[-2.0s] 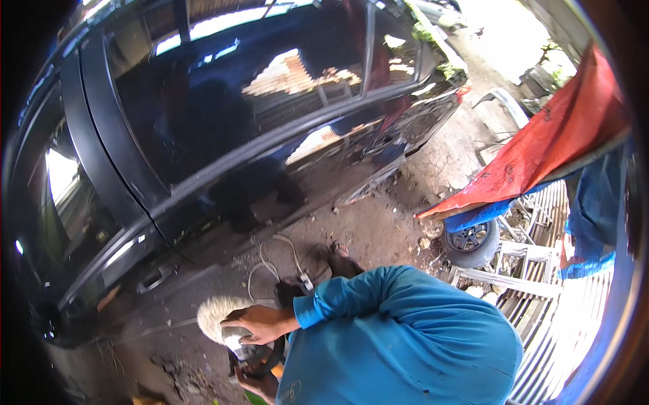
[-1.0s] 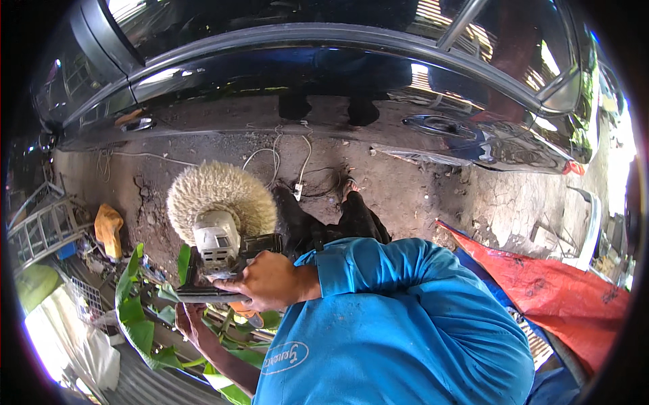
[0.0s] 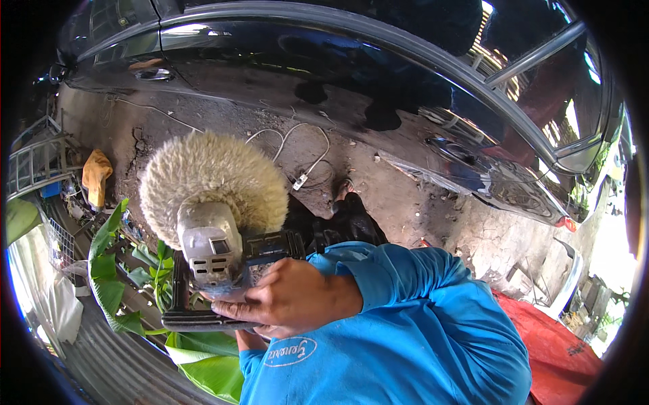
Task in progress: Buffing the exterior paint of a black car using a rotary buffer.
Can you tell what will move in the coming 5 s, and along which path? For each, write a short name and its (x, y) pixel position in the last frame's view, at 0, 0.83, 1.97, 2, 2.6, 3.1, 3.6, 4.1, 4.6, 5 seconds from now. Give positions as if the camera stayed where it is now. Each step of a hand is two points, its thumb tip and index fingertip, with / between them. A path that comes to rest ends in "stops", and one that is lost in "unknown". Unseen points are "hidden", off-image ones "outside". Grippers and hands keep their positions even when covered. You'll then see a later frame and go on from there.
orange rotary buffer with wool pad: (213, 253) (173, 278) (93, 33) (88, 28) hidden hidden hidden hidden hidden hidden
left hand: (202, 324)/(210, 316) (214, 345)/(228, 336) (141, 196)/(169, 181) (134, 191)/(164, 174) (61, 69)/(57, 61) unknown
right hand: (264, 322)/(216, 305) (246, 354)/(176, 328) unknown

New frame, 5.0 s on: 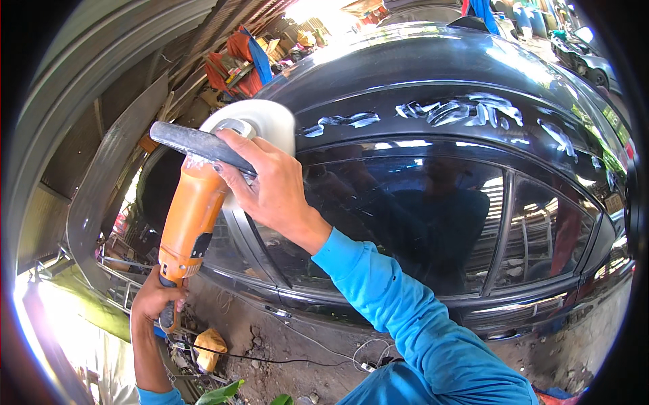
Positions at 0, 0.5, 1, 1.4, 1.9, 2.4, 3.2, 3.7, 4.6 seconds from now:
orange rotary buffer with wool pad: (203, 182) (218, 174) (234, 166) (243, 163) (264, 152) (282, 149) (282, 158) (204, 179) (194, 174)
left hand: (186, 296)/(182, 279) (194, 310)/(188, 287) (202, 317)/(196, 294) (206, 323)/(199, 302) (213, 323)/(206, 300) (219, 326)/(211, 300) (224, 335)/(215, 300) (183, 303)/(180, 278) (167, 283)/(169, 259)
right hand: (225, 167)/(226, 134) (255, 158)/(258, 118) (281, 155)/(288, 109) (298, 156)/(308, 105) (334, 147)/(347, 89) (361, 155)/(383, 90) (367, 155)/(383, 86) (214, 151)/(216, 119) (207, 144)/(210, 119)

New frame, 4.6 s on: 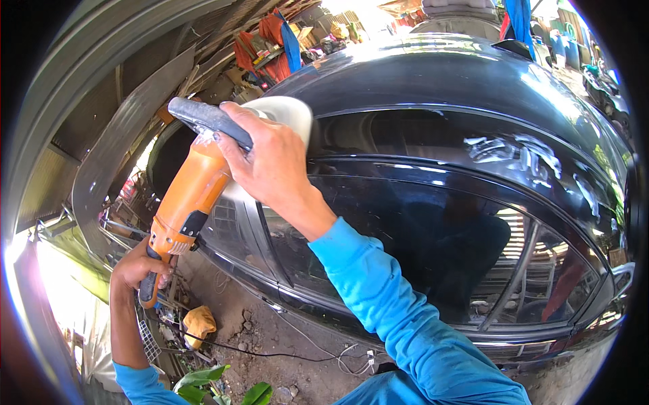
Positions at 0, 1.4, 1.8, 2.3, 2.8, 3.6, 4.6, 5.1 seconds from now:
orange rotary buffer with wool pad: (208, 167) (213, 202) (281, 200) (294, 189) (311, 185) (324, 180) (355, 149) (300, 136)
left hand: (168, 274)/(173, 248) (188, 307)/(183, 277) (222, 340)/(217, 307) (225, 327)/(217, 305) (219, 331)/(210, 284) (235, 355)/(227, 310) (212, 365)/(206, 299) (187, 341)/(187, 291)
right hand: (226, 139)/(232, 110) (231, 206)/(231, 167) (351, 237)/(367, 176) (360, 234)/(397, 162) (376, 247)/(425, 175) (425, 228)/(471, 142) (510, 187)/(528, 83) (398, 94)/(402, 38)

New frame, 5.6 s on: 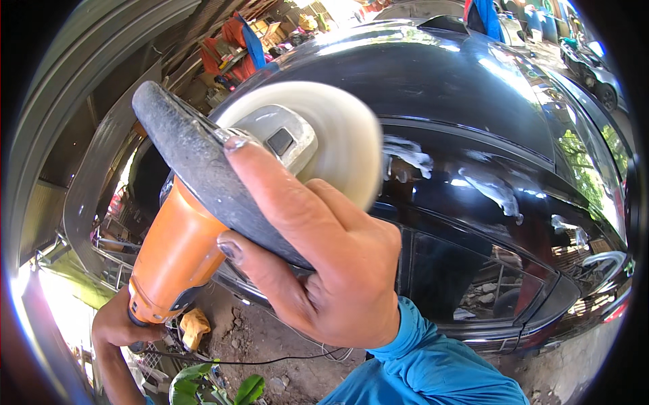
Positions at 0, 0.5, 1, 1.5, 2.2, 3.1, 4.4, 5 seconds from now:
orange rotary buffer with wool pad: (218, 197) (212, 177) (259, 166) (273, 202) (226, 231) (292, 262) (387, 296) (280, 252)
left hand: (162, 339)/(157, 283) (150, 318)/(150, 268) (182, 306)/(179, 260) (215, 357)/(195, 319) (250, 385)/(225, 361) outside/(269, 388) outside/(314, 388) (297, 402)/(282, 380)
right hand: (237, 242)/(244, 146) (204, 225)/(221, 147) (259, 238)/(299, 158) (334, 273)/(383, 193) (339, 290)/(386, 219) (307, 382)/(282, 341) (336, 390)/(317, 352) (306, 359)/(286, 303)

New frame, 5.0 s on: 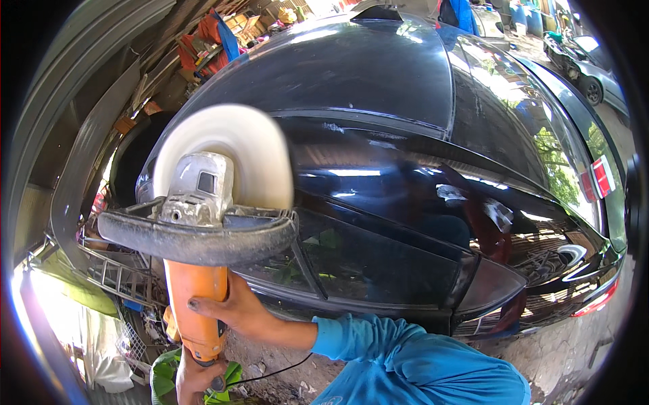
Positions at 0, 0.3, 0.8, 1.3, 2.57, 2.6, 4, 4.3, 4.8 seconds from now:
orange rotary buffer with wool pad: (200, 228) (229, 243) (184, 229) (191, 216) (221, 191) (211, 191) (133, 213) (139, 207) (198, 227)
left hand: (224, 364)/(213, 343) (229, 380)/(213, 347) (192, 372)/(179, 337) (151, 375)/(148, 337) (142, 372)/(137, 305) (140, 370)/(134, 302) (134, 311)/(136, 293) (137, 300)/(137, 283) (167, 348)/(158, 314)
right hand: (196, 305)/(196, 266) (313, 333)/(345, 298) (205, 261)/(190, 201) (244, 280)/(242, 202) (298, 298)/(290, 215) (284, 292)/(263, 204) (132, 200)/(119, 171) (133, 198)/(122, 173) (231, 310)/(202, 277)

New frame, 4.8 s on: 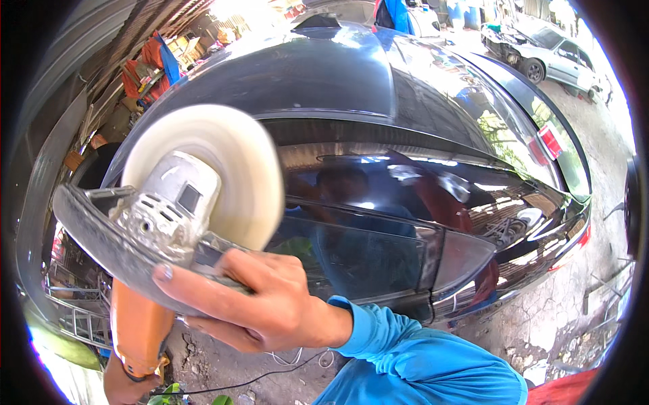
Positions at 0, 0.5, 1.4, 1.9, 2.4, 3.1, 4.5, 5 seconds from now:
orange rotary buffer with wool pad: (157, 241) (297, 280) (279, 292) (286, 286) (331, 292) (288, 363) (147, 317) (274, 277)
left hand: (151, 381)/(133, 347) (196, 401)/(166, 364) outside/(174, 388) outside/(149, 390) outside/(229, 389) outside outside/(216, 403) outside/(293, 397)
right hand: (202, 311)/(167, 267) (385, 371)/(408, 332) (385, 369)/(401, 325) (416, 369)/(429, 327) (422, 357)/(432, 310) (422, 228)/(415, 177) (112, 193)/(111, 127) (459, 26)/outside

